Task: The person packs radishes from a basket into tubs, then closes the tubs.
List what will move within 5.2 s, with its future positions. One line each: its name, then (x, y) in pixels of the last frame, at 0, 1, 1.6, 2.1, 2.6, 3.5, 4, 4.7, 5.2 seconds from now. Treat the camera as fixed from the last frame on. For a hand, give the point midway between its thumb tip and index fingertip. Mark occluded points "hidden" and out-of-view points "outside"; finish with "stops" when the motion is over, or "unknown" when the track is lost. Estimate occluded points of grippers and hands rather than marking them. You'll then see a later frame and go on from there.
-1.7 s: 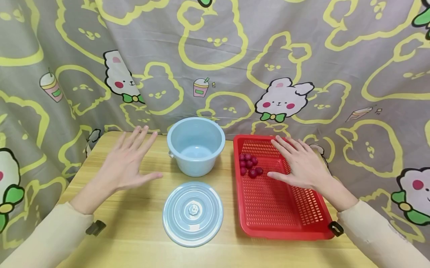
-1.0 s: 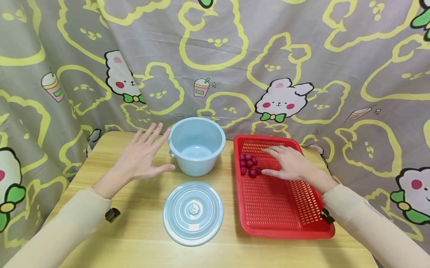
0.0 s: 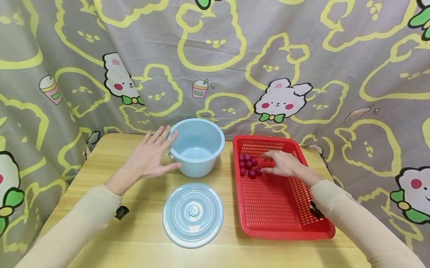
small red radish: (259, 171) (259, 171) (258, 170) (260, 165) (260, 159) (250, 144) (234, 138) (219, 134) (209, 135)
right hand: (262, 165) (259, 172) (259, 173) (261, 168) (261, 162) (251, 147) (234, 140) (218, 137) (208, 137)

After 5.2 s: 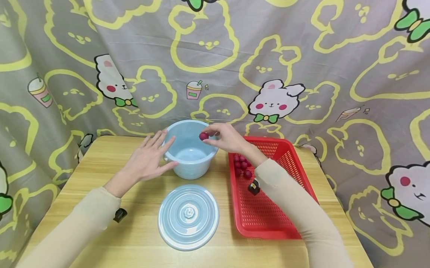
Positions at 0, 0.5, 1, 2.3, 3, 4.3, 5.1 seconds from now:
small red radish: (204, 136) (198, 140) (194, 143) hidden (185, 158) stops
right hand: (202, 139) (196, 142) (192, 145) (213, 141) (238, 145) (254, 160) (253, 169)

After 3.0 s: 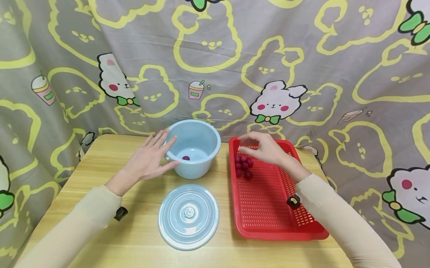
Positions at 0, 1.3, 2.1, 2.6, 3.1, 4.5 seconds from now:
small red radish: (248, 175) (248, 175) (248, 175) (248, 175) (247, 176) (250, 165)
right hand: (239, 146) (255, 161) (254, 170) (251, 173) (249, 176) (250, 168)

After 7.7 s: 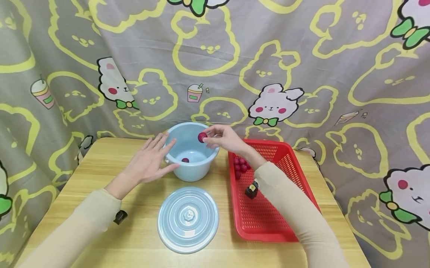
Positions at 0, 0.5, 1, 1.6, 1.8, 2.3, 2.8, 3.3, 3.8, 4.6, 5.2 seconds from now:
small red radish: (202, 138) (197, 140) (193, 144) (197, 149) (198, 151) (201, 155) stops
right hand: (203, 137) (197, 140) (192, 144) (193, 142) (194, 141) (202, 139) (214, 138) (228, 142) (241, 146) (251, 151) (252, 154)

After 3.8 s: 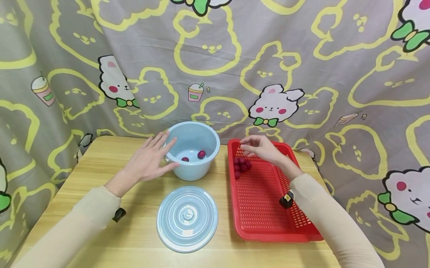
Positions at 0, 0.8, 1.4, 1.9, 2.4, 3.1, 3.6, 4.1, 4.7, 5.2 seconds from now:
right hand: (241, 146) (251, 151) (252, 154) (252, 157) (250, 160) (249, 163) (248, 165) stops

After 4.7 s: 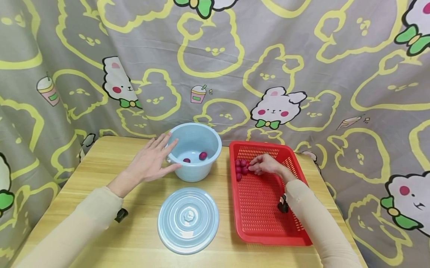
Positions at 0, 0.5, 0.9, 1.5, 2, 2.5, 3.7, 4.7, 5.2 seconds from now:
small red radish: (251, 167) (251, 167) (253, 166) (253, 163) (251, 158) (249, 152) (232, 142) (214, 140) (207, 140)
right hand: (250, 168) (251, 169) (252, 168) (252, 165) (251, 158) (249, 152) (232, 142) (213, 139) (207, 140)

